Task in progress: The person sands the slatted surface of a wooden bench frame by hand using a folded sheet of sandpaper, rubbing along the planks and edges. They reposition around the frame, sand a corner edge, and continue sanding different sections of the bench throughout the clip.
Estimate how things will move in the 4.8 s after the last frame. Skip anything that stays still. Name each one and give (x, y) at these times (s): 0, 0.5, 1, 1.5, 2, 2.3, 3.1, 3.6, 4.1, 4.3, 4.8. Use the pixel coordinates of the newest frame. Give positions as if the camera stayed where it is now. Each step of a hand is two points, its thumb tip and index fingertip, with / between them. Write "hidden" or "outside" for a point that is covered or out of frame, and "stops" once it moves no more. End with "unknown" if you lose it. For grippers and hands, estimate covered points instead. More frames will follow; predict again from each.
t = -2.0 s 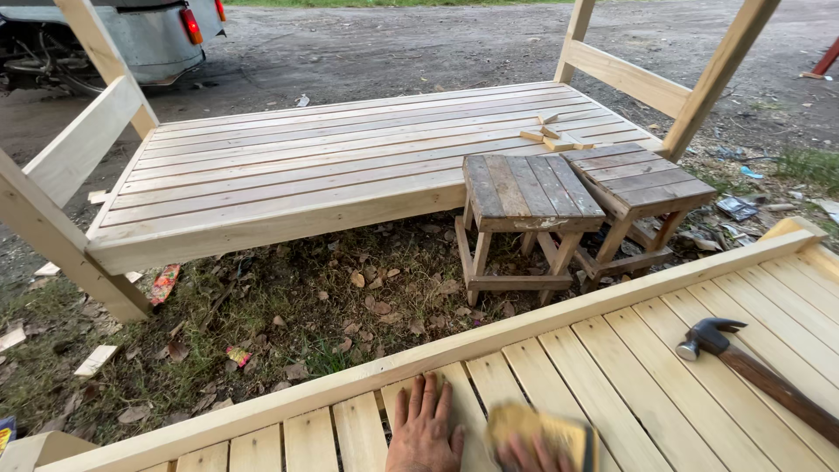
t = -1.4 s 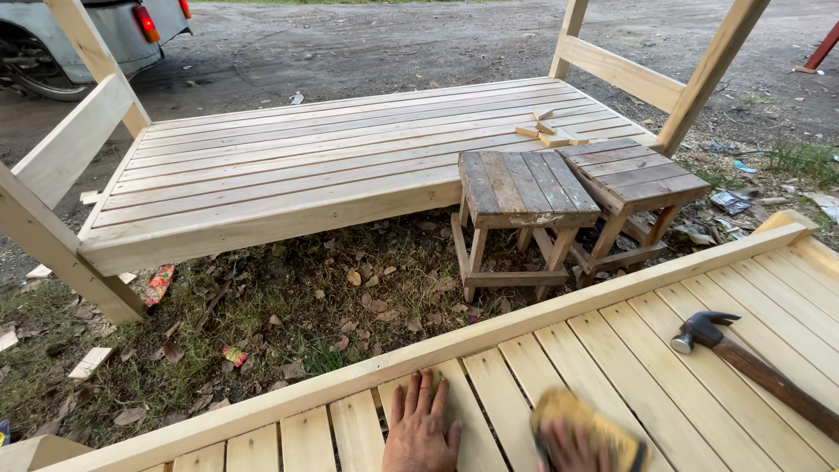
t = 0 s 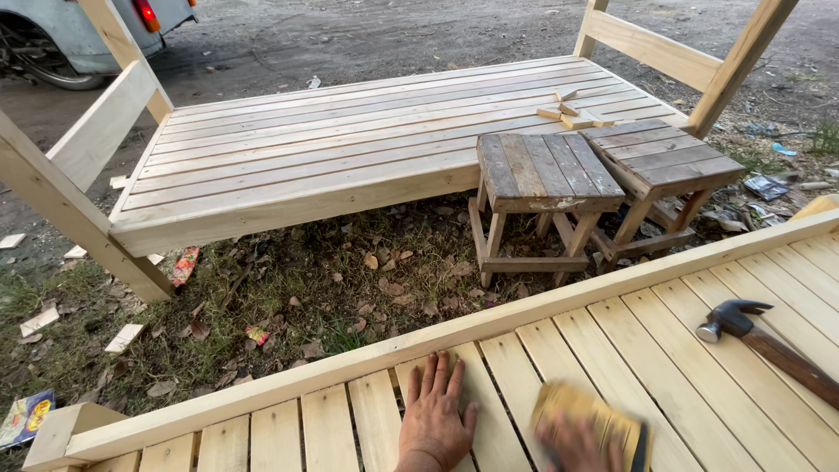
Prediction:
folded sheet of sandpaper: (591, 426) (550, 410) (538, 396) (524, 383) (549, 398) (577, 470) (633, 420) (610, 418) (621, 443) (622, 411) outside
right hand: (531, 437)/(532, 394) (499, 423)/(499, 380) (487, 407)/(492, 365) (475, 399)/(476, 360) (492, 416)/(498, 371) (521, 445)/(507, 425) (568, 414)/(575, 369) (550, 427)/(554, 385) (556, 459)/(558, 413) (564, 424)/(573, 379) (614, 468)/(641, 428)

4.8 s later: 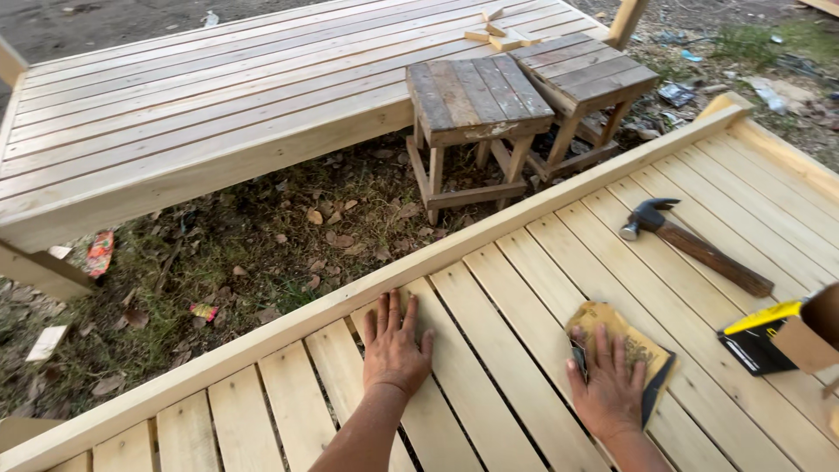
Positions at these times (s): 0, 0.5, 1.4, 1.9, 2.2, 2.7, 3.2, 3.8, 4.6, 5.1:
folded sheet of sandpaper: (620, 357) (658, 388) (631, 471) (648, 455) (699, 395) (704, 384) (696, 395) (620, 332) (593, 367) (577, 398)
left hand: (429, 331)/(410, 295) (423, 331)/(404, 295) (418, 331)/(397, 292) (460, 329)/(417, 295) (458, 331)/(415, 299) (458, 332)/(416, 300) (456, 334)/(413, 301) (462, 334)/(418, 301) stops
right hand: (563, 364)/(582, 327) (596, 389)/(622, 348) (569, 446)/(556, 428) (601, 428)/(581, 434) (640, 383)/(671, 350) (646, 368)/(684, 332) (630, 386)/(648, 342) (577, 332)/(591, 299) (546, 381)/(556, 336) (525, 404)/(525, 374)

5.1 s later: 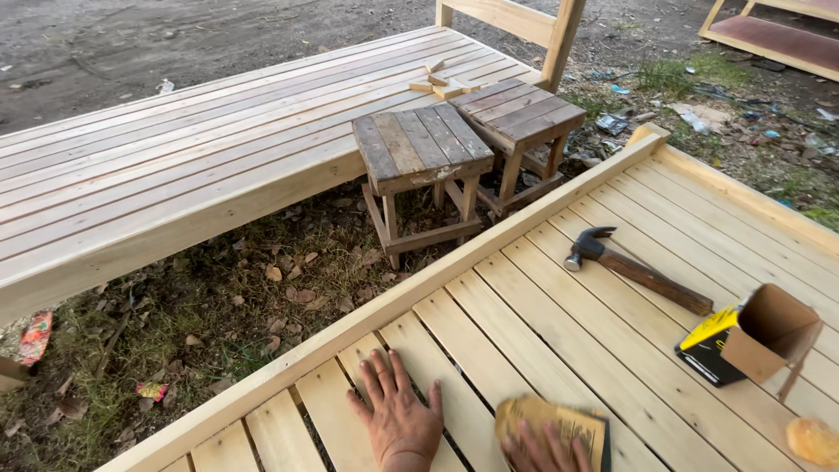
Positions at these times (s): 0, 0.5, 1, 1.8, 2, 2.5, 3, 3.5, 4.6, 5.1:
folded sheet of sandpaper: (553, 437) (541, 422) (583, 451) (565, 383) (550, 399) (525, 355) (543, 359) (556, 365) (532, 333) (609, 390)
left hand: (436, 382)/(387, 352) (439, 385)/(390, 355) (433, 381)/(385, 351) (442, 375)/(394, 343) (447, 375)/(398, 344) (445, 373)/(401, 343) (441, 375)/(400, 345) (432, 386)/(401, 347) (389, 378)/(375, 344) (387, 378)/(362, 345)
right hand: (503, 449)/(497, 418) (487, 437)/(483, 406) (526, 448)/(525, 413) (515, 407)/(513, 362) (503, 429)/(499, 387) (481, 384)/(475, 345) (498, 382)/(500, 342) (511, 383)/(518, 340) (494, 350)/(492, 312) (548, 400)/(554, 357)

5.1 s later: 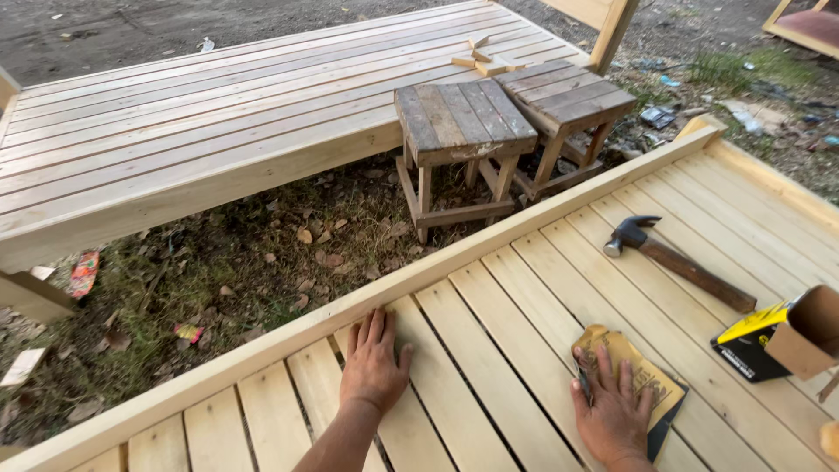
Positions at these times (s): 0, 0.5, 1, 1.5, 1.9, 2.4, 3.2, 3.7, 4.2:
folded sheet of sandpaper: (629, 380) (665, 417) (683, 417) (651, 434) outside outside (641, 416) (594, 392) (552, 348)
left hand: (410, 345)/(387, 311) (508, 379)/(470, 329) (513, 377)/(475, 329) (508, 376)/(470, 326) (506, 373)/(470, 325) (504, 373)/(466, 325) (497, 375)/(462, 325) (493, 370)/(471, 328) (418, 344)/(390, 306)
right hand: (566, 383)/(576, 343) (597, 419)/(608, 373) (618, 421)/(640, 372) (598, 455)/(613, 404) outside outside (583, 428)/(585, 383) (547, 408)/(547, 364) (506, 370)/(511, 325)

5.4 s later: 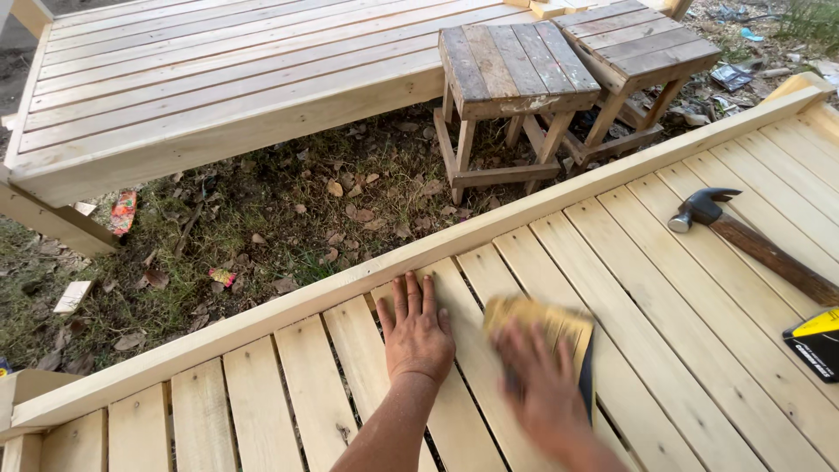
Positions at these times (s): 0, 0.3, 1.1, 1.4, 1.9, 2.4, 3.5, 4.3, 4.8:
folded sheet of sandpaper: (540, 345) (548, 349) (556, 357) (520, 307) (468, 304) (401, 311) (336, 343) (314, 431) (320, 466)
left hand: (441, 309)/(423, 274) (442, 311)/(424, 276) (533, 312)/(548, 312) (471, 339)/(474, 333) (491, 348)/(494, 295) (415, 344)/(426, 297) (364, 385)/(360, 332) (328, 462)/(338, 398) outside/(347, 437)
right hand: (502, 379)/(501, 336) (516, 385)/(510, 338) (601, 342)/(574, 325) (589, 341)/(586, 314) (531, 380)/(545, 341) (533, 379)/(547, 339) (538, 389)/(552, 338) (488, 409)/(509, 331) (433, 388)/(456, 326)

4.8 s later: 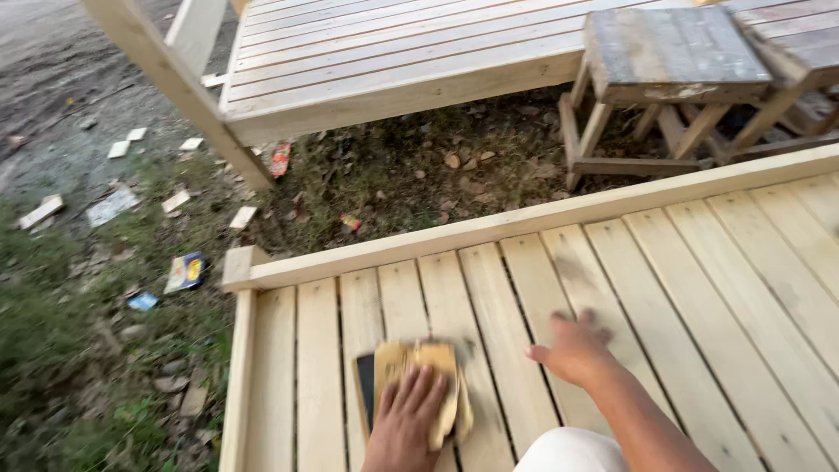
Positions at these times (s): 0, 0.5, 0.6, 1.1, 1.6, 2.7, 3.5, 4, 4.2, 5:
folded sheet of sandpaper: (413, 388) (413, 417) (381, 348) (373, 373) (350, 398) (373, 424) (459, 298) (510, 292) (509, 270) (499, 337)
left hand: (438, 435)/(439, 372) outside/(445, 414) (402, 389)/(410, 335) (396, 412)/(402, 364) (387, 425)/(367, 379) (409, 446)/(405, 405) (480, 337)/(490, 292) (522, 327)/(550, 293) (535, 316)/(552, 275) (499, 389)/(532, 349)
right hand: (521, 350)/(551, 301) (467, 372)/(465, 320) (466, 381)/(460, 330) (480, 385)/(472, 347) (484, 383)/(480, 352) (489, 377)/(484, 352) (673, 388)/(688, 357) (692, 466)/(695, 422) (688, 466)/(691, 420) (652, 456)/(697, 417)

